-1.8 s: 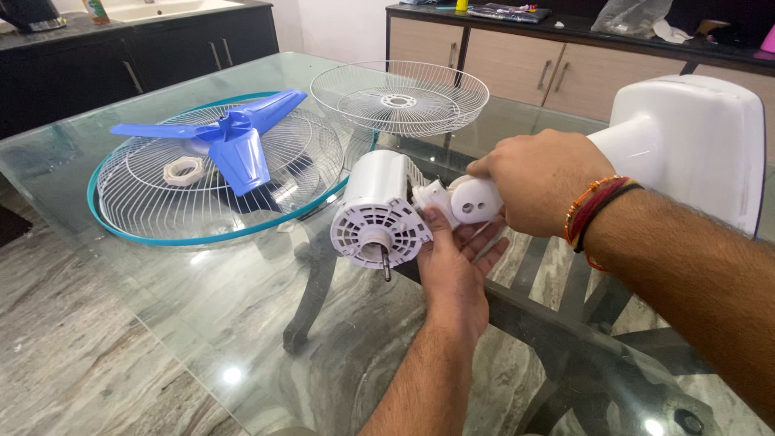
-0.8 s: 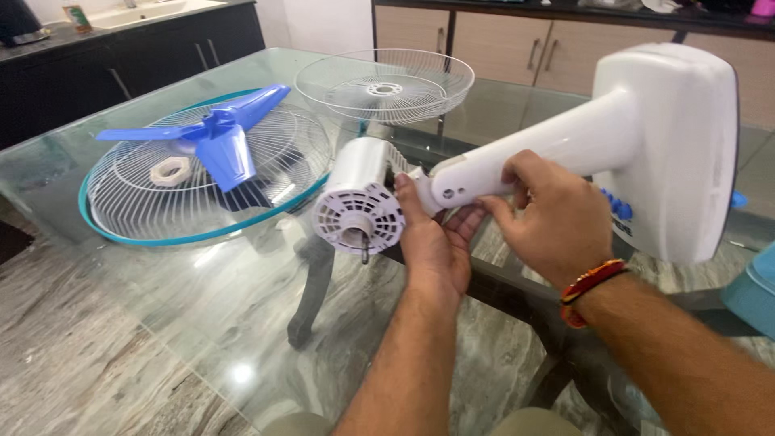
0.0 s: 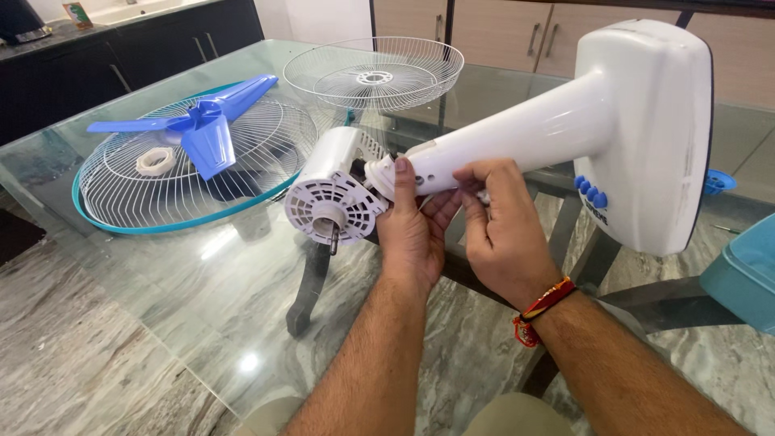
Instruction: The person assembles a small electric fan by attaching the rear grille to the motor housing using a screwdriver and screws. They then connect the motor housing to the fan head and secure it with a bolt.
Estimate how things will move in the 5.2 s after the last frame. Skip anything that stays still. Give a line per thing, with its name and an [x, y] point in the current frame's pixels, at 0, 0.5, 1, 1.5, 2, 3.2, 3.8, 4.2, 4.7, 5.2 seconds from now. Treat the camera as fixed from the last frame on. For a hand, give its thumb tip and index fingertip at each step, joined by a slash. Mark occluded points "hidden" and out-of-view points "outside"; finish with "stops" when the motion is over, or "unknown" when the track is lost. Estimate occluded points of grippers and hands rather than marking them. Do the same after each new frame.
white fan stand with base and blue buttons: [569, 124] [570, 117] [571, 118] [576, 115] [578, 118] [576, 118] [578, 111] [582, 111] [566, 116] [573, 115]
white fan motor housing: [337, 187] [337, 185] [336, 186] [338, 187] [338, 186] [338, 185] [341, 190] [342, 171] [338, 174] [327, 176]
bolt with white wing knob: [483, 196] [451, 186] [441, 182] [435, 177] [429, 177] [438, 186] [444, 186] stops
left hand: [396, 162]/[425, 168] [400, 162]/[429, 172] [398, 161]/[428, 168] [402, 161]/[430, 174] [402, 163]/[427, 170] [399, 166]/[431, 173] [391, 182]/[434, 195] [405, 212]/[408, 226] [403, 205]/[416, 178] [392, 209]/[416, 161]
right hand: [471, 198]/[464, 169] [457, 196]/[448, 177] [446, 196]/[449, 177] [439, 190]/[445, 179] [440, 191]/[448, 179] [447, 194]/[491, 180] [477, 168]/[478, 159] [480, 163]/[478, 153] [475, 173]/[472, 163] [476, 167]/[470, 160]

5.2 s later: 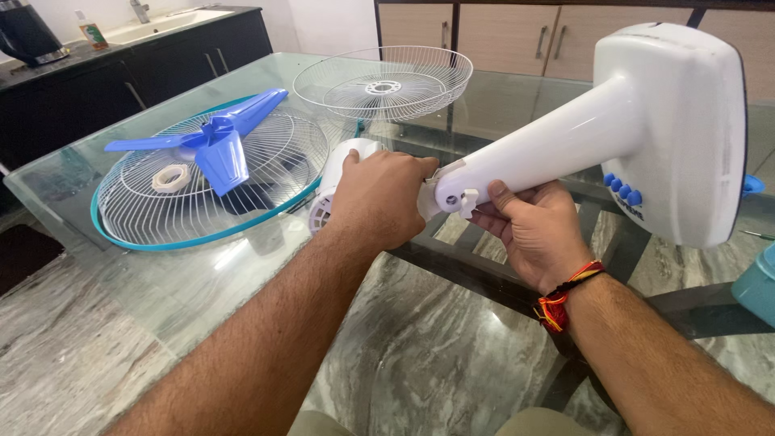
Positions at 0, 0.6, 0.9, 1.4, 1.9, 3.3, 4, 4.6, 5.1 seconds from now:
white fan stand with base and blue buttons: [596, 125] [596, 116] [599, 117] [620, 77] [627, 74] outside outside [289, 32] [288, 42]
white fan motor housing: [346, 189] [352, 188] [353, 189] [382, 197] [382, 194] [449, 209] [444, 212] [465, 225] [466, 222]
bolt with white wing knob: [467, 203] [467, 203] [467, 203] [467, 203] [467, 203] [467, 203] [467, 203] [467, 203] [414, 160]
left hand: [411, 222]/[434, 173] [416, 224]/[441, 174] [413, 222]/[440, 174] [424, 201]/[452, 156] [424, 198]/[455, 148] [458, 178]/[425, 126] [378, 81]/[400, 88] [365, 126]/[380, 119] [365, 125]/[376, 121]
right hand: [496, 179]/[489, 171] [493, 176]/[491, 168] [490, 172]/[486, 163] [507, 144]/[502, 143] [509, 139]/[506, 137] [433, 94]/outside [401, 99]/[414, 29] [429, 114]/[410, 105] [405, 169]/[415, 150]

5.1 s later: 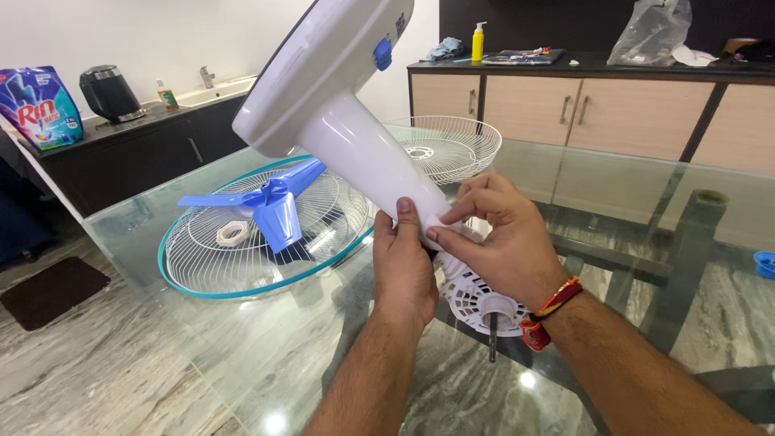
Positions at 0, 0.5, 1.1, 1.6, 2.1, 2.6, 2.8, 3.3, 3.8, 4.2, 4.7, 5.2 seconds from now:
white fan stand with base and blue buttons: [341, 133] [337, 141] [328, 148] [330, 146] [329, 148] [331, 147] [339, 137] [340, 137] [338, 138] [337, 139] [344, 132] [342, 139]
right hand: [433, 239]/[442, 225] [444, 228]/[433, 212] [432, 236]/[439, 208] [449, 223]/[440, 211] [460, 216]/[451, 220] [449, 229]/[435, 195] [450, 227]/[423, 207] [450, 225]/[452, 227] [440, 231]/[416, 199] [430, 246]/[419, 217] [458, 215]/[451, 216] [441, 230]/[428, 198]

